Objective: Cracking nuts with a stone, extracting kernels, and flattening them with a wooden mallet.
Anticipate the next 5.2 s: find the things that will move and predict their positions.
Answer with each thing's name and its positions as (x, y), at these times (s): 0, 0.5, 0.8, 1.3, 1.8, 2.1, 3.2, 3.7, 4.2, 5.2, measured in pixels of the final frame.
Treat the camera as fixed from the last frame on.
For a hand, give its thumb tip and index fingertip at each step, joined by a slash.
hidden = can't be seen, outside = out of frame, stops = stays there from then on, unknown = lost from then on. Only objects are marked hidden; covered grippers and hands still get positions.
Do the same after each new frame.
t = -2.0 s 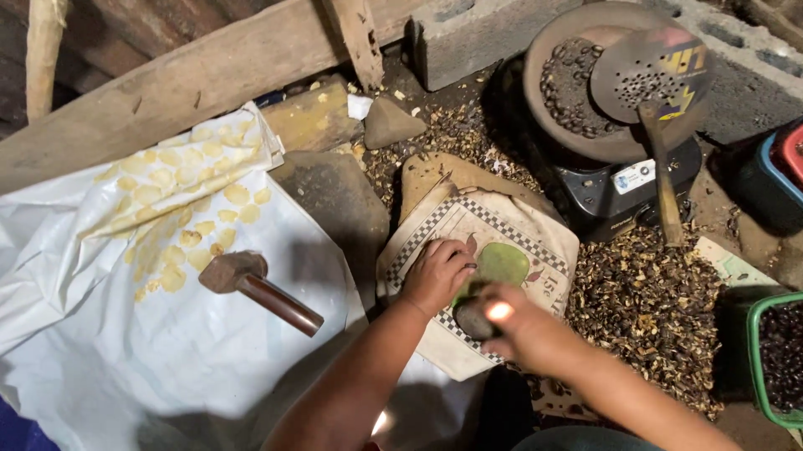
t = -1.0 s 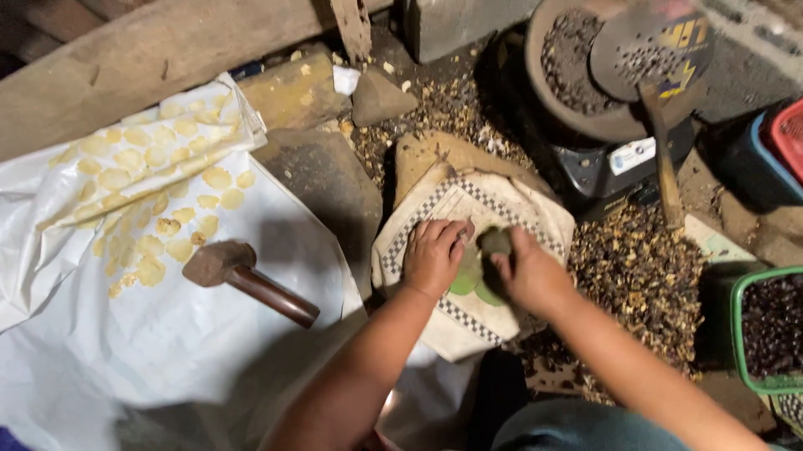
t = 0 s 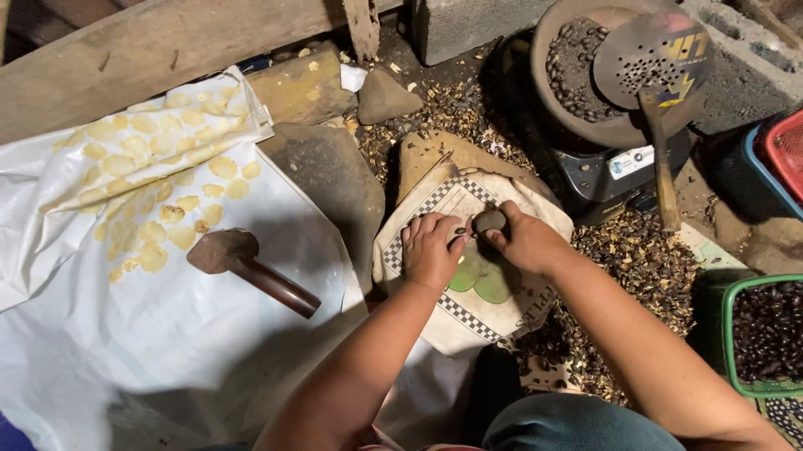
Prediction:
round grey stone: (489, 223) (484, 223) (481, 233) (478, 220) (470, 267) (486, 266) (470, 261) (517, 265) (529, 276) (529, 276)
handful of pale nut kernels: hidden hidden hidden (463, 237) (463, 237) (463, 237) (460, 236) (475, 251) (374, 273) hidden
left hand: (463, 243)/(459, 224) (455, 262)/(455, 247) (461, 267)/(455, 260) (468, 281)/(466, 271) (440, 275)/(440, 242) (471, 286)/(442, 234) (453, 240)/(452, 233) (458, 236)/(470, 231) (400, 218)/(425, 204) (228, 260)/(219, 257)
right hand: (492, 238)/(501, 219) (488, 240)/(499, 220) (488, 253)/(493, 227) (476, 234)/(487, 213) (474, 286)/(474, 253) (488, 280)/(496, 255) (479, 267)/(473, 261) (512, 233)/(510, 218) (661, 251)/(652, 227) (215, 280)/(242, 264)

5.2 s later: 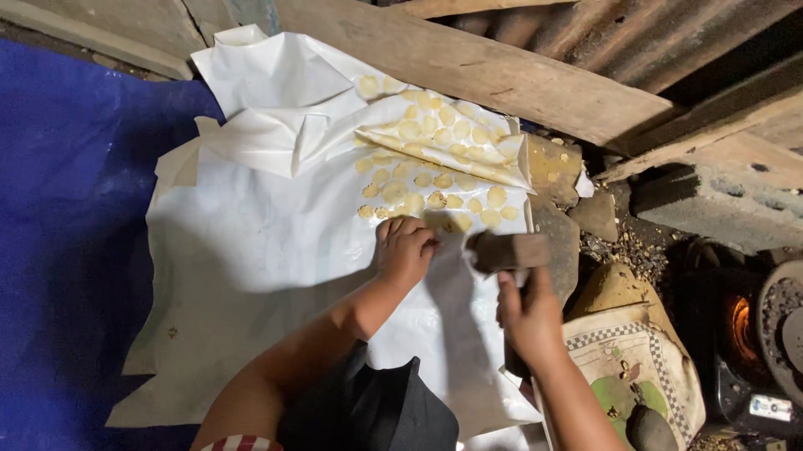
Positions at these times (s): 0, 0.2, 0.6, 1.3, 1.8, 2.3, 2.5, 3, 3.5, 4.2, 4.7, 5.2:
mallet with brown handle: (512, 276) (526, 266) (473, 242) (466, 254) (440, 256) (429, 249) (436, 238) (476, 246) (416, 236) (401, 251) (375, 235) (379, 218)
left hand: (436, 245)/(433, 237) (437, 249)/(432, 241) (401, 248)/(401, 241) (406, 250)/(400, 244) (383, 246)/(380, 246) (372, 261)/(369, 252) (368, 256)/(367, 247) (393, 261)/(386, 250) (350, 242)/(349, 240) (336, 246)/(341, 229) (339, 250)/(321, 211) (315, 248)/(309, 214)
right hand: (497, 276)/(513, 275) (513, 280)/(523, 240) (457, 247)/(482, 247) (447, 260)/(466, 261) (428, 265)/(450, 263) (416, 258)/(442, 247) (419, 244)/(446, 238) (443, 260)/(449, 257) (398, 246)/(426, 242) (390, 260)/(412, 256) (363, 249)/(382, 258) (356, 222)/(390, 216)

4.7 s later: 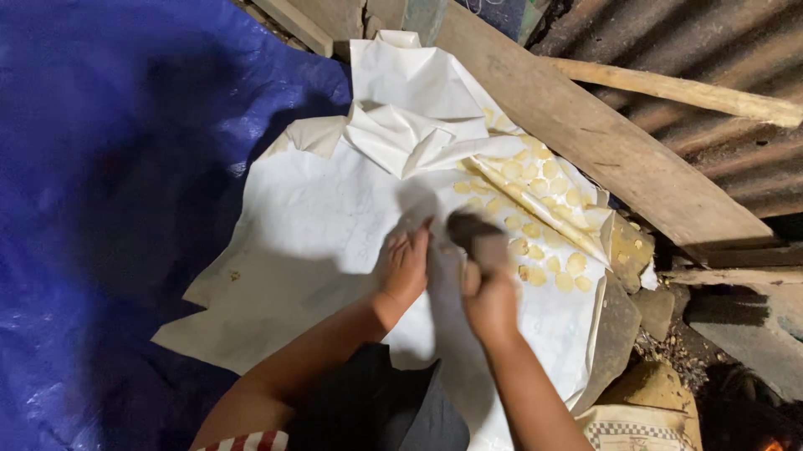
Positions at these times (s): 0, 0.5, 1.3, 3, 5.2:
mallet with brown handle: (482, 257) (492, 243) (507, 336) (496, 263) (496, 263)
left hand: (424, 258)/(429, 217) (410, 248)/(419, 216) (417, 233)/(428, 204) unknown
right hand: (468, 265)/(476, 280) (471, 240)/(499, 245) (516, 351)/(541, 352) outside outside

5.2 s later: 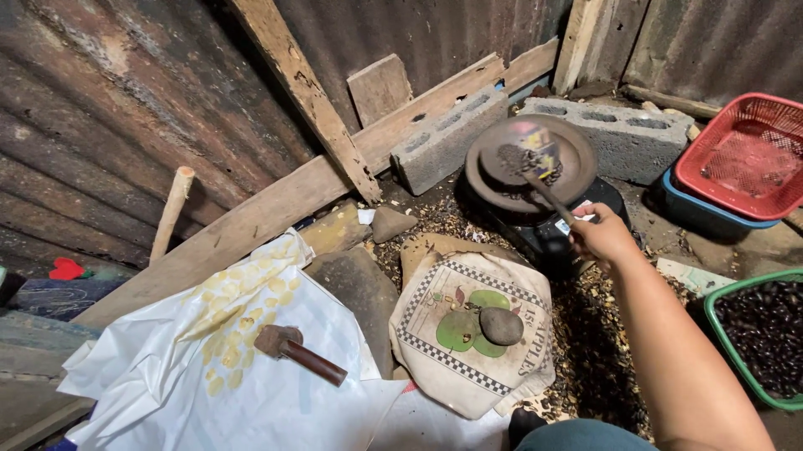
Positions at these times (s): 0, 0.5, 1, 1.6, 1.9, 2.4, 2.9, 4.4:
round grey stone: (501, 326) (501, 326) (501, 326) (501, 326) (501, 326) (501, 326) (501, 326) (495, 303)
perforated ladle with wooden handle: (527, 167) (544, 177) (541, 174) (524, 163) (518, 155) (550, 129) (521, 167) (502, 180)
handful of roasted nuts: hidden hidden hidden (525, 169) (521, 163) (458, 256) (470, 298) (468, 311)
right hand: (572, 225)/(576, 219) (579, 233)/(585, 228) (580, 233)/(586, 230) (582, 241)/(582, 231) (585, 239)/(586, 227) (620, 228)/(627, 214) (576, 226)/(579, 222) (503, 321)/(507, 296)

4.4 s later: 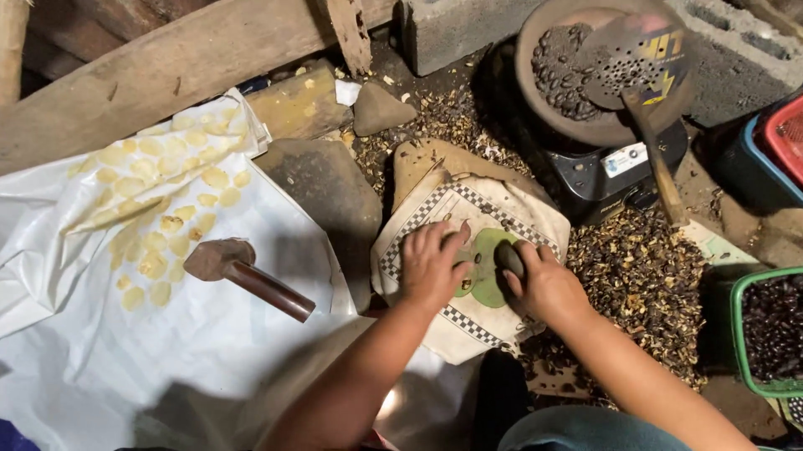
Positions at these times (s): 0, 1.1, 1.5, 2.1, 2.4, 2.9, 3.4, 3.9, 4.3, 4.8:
round grey stone: (509, 258) (487, 258) (488, 252) (477, 243) (469, 247) (455, 257) (464, 260) (461, 249) (455, 259) (454, 253)
handful of roasted nuts: (469, 259) (448, 256) (441, 248) (442, 257) (439, 256) (442, 257) (445, 259) (437, 260) (430, 260) hidden
left hand: (467, 264)/(463, 237) (460, 256)/(454, 250) (448, 252)/(446, 241) (444, 262)/(447, 252) (442, 260)/(441, 252) (443, 267)/(440, 244) (447, 265)/(443, 255) (433, 271)/(435, 250) (437, 267)/(434, 258) (430, 264)/(434, 248)
right hand: (510, 276)/(519, 246) (491, 271)/(494, 239) (492, 269)/(493, 239) (478, 259)/(483, 232) (473, 266)/(478, 240) (465, 273)/(463, 241) (473, 281)/(472, 250) (466, 261)/(472, 234) (465, 281)/(464, 255) (462, 270)/(464, 239)

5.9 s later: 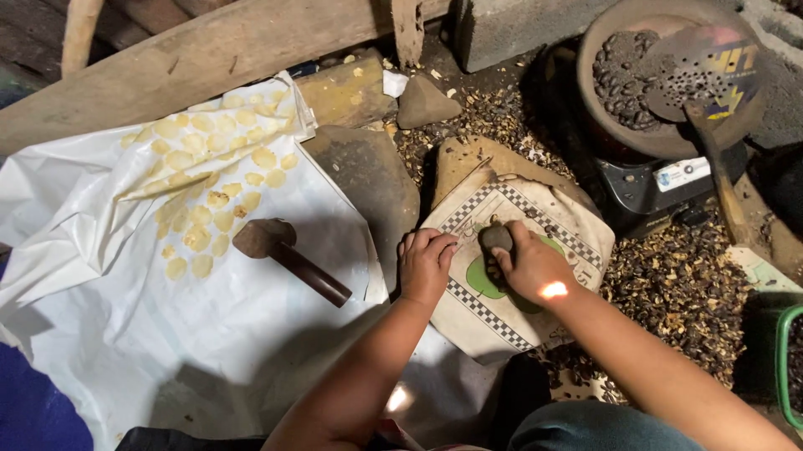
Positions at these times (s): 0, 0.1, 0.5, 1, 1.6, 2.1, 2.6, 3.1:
round grey stone: (496, 239) (493, 241) (464, 242) (476, 233) (513, 211) stops
handful of roasted nuts: hidden (496, 277) (496, 277) (496, 277) (499, 269) (494, 266) (508, 266) (524, 265)
left hand: (456, 252)/(456, 242) (463, 252)/(463, 243) (456, 264)/(444, 228) (472, 273)/(450, 233) (495, 277)/(495, 259) (478, 259)/(479, 249) (459, 267)/(462, 262) (475, 282)/(475, 277)
right hand: (500, 256)/(507, 230) (499, 257)/(507, 233) (477, 260)/(476, 229) (488, 250)/(481, 220) (518, 275)/(521, 260) (516, 271)/(513, 261) (498, 272)/(496, 265) (523, 267)/(514, 261)

